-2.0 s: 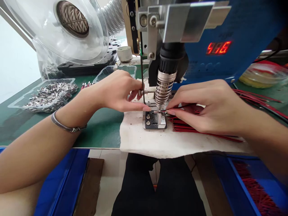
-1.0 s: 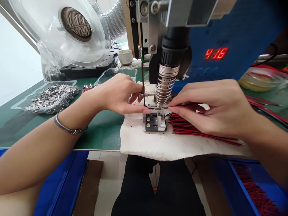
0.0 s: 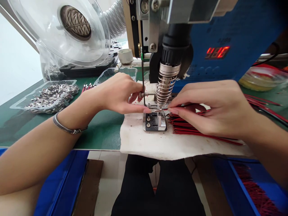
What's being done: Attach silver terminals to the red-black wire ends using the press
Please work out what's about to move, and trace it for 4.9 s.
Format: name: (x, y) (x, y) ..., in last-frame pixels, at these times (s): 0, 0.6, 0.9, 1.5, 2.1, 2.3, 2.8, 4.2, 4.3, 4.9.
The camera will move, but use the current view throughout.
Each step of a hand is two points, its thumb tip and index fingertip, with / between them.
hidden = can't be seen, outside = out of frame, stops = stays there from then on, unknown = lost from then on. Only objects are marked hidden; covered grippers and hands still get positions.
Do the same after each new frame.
red-black wire with silver terminal: (166, 109) (166, 107) (167, 108) (166, 110) (168, 134) (150, 157) (117, 175) hidden hidden hidden
red-black wire: hidden hidden hidden hidden hidden hidden hidden (178, 114) (178, 115) (169, 113)
left hand: (154, 113)/(132, 103) (151, 112)/(131, 103) (153, 111)/(132, 103) (154, 111)/(132, 102) (161, 140)/(163, 145) (195, 169)/(205, 194) (119, 165)/(119, 186) (69, 89)/(54, 93) (65, 94)/(56, 96) (73, 89)/(58, 101)
right hand: (172, 106)/(170, 114) (172, 105)/(171, 113) (172, 106)/(171, 113) (171, 106)/(171, 113) (173, 133)/(197, 153) (164, 158)/(172, 178) (187, 117)/(177, 117) (191, 113)/(179, 115) (190, 114)/(181, 116) (167, 114)/(173, 116)

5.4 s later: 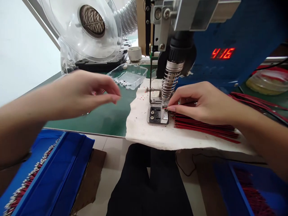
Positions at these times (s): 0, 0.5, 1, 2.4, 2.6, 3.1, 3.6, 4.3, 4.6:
silver terminal: hidden (145, 112) (150, 116) (160, 103) (161, 103) stops
left hand: (114, 96)/(112, 96) (141, 116)/(144, 114) (149, 127)/(147, 121) (156, 110)/(144, 110) (157, 109)/(147, 108) (157, 107)/(149, 110) (159, 106)/(148, 110) (160, 108)/(144, 107) (157, 107)/(145, 107)

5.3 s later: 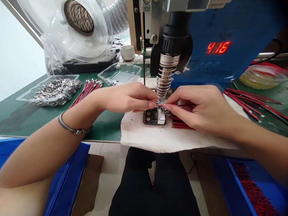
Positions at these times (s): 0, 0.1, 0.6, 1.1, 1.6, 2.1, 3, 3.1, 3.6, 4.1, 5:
left hand: (151, 108)/(138, 111) (151, 108)/(138, 111) (152, 107)/(139, 110) (151, 108)/(139, 110) (152, 107)/(141, 111) (153, 108)/(140, 111) (152, 109)/(139, 111) (152, 109)/(139, 111) (153, 112)/(140, 115) (152, 108)/(125, 115) (153, 108)/(134, 99)

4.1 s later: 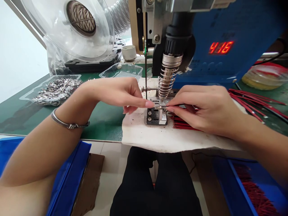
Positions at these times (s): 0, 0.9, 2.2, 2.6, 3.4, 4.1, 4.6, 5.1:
red-black wire: (166, 108) (166, 107) (165, 108) (165, 108) (165, 108) (165, 108) (174, 105) (128, 165)
silver terminal: (158, 108) (159, 108) (157, 108) (157, 109) (157, 108) (157, 108) (163, 105) (108, 170)
left hand: (153, 109)/(126, 115) (154, 108)/(135, 99) (150, 109)/(135, 98) (149, 109)/(135, 98) (148, 108)/(135, 98) (150, 107)/(135, 98) (148, 102)/(135, 99) (179, 169)/(189, 172)
right hand: (169, 106)/(168, 111) (171, 105)/(165, 113) (172, 104)/(166, 111) (171, 105)/(165, 111) (171, 105)/(166, 112) (172, 105)/(167, 112) (174, 104)/(174, 110) (143, 175)/(119, 190)

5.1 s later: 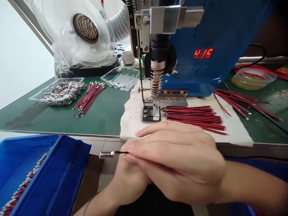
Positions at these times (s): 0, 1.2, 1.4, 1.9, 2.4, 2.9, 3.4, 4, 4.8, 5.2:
red-black wire: hidden hidden hidden (167, 108) (158, 105) stops
silver terminal: hidden hidden hidden hidden hidden hidden (130, 114) (131, 115) (126, 89) (135, 110)
left hand: (170, 159)/(179, 162) (97, 101)/(89, 111) (97, 94)/(82, 99) (80, 94)/(65, 92) unknown
right hand: (133, 151)/(115, 168) (179, 119)/(179, 124) (183, 114)/(179, 119) (169, 102)/(171, 107) (157, 105)/(162, 108) (157, 106)/(161, 111) (158, 107)/(162, 111) (157, 105)/(162, 110) stops

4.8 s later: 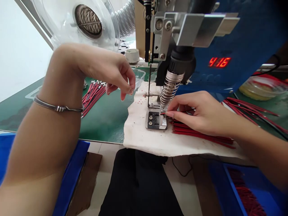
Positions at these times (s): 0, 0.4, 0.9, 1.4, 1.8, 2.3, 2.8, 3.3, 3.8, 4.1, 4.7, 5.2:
silver terminal: (132, 92) (141, 116) (155, 118) (160, 111) stops
left hand: (124, 91)/(127, 96) (131, 118)/(132, 122) (165, 129)/(146, 129) (167, 119)/(142, 124) (168, 121)/(144, 122) (157, 118)/(143, 119) (155, 118)/(145, 118) (156, 118)/(144, 116) (156, 117)/(145, 116) (156, 120)/(146, 116) stops

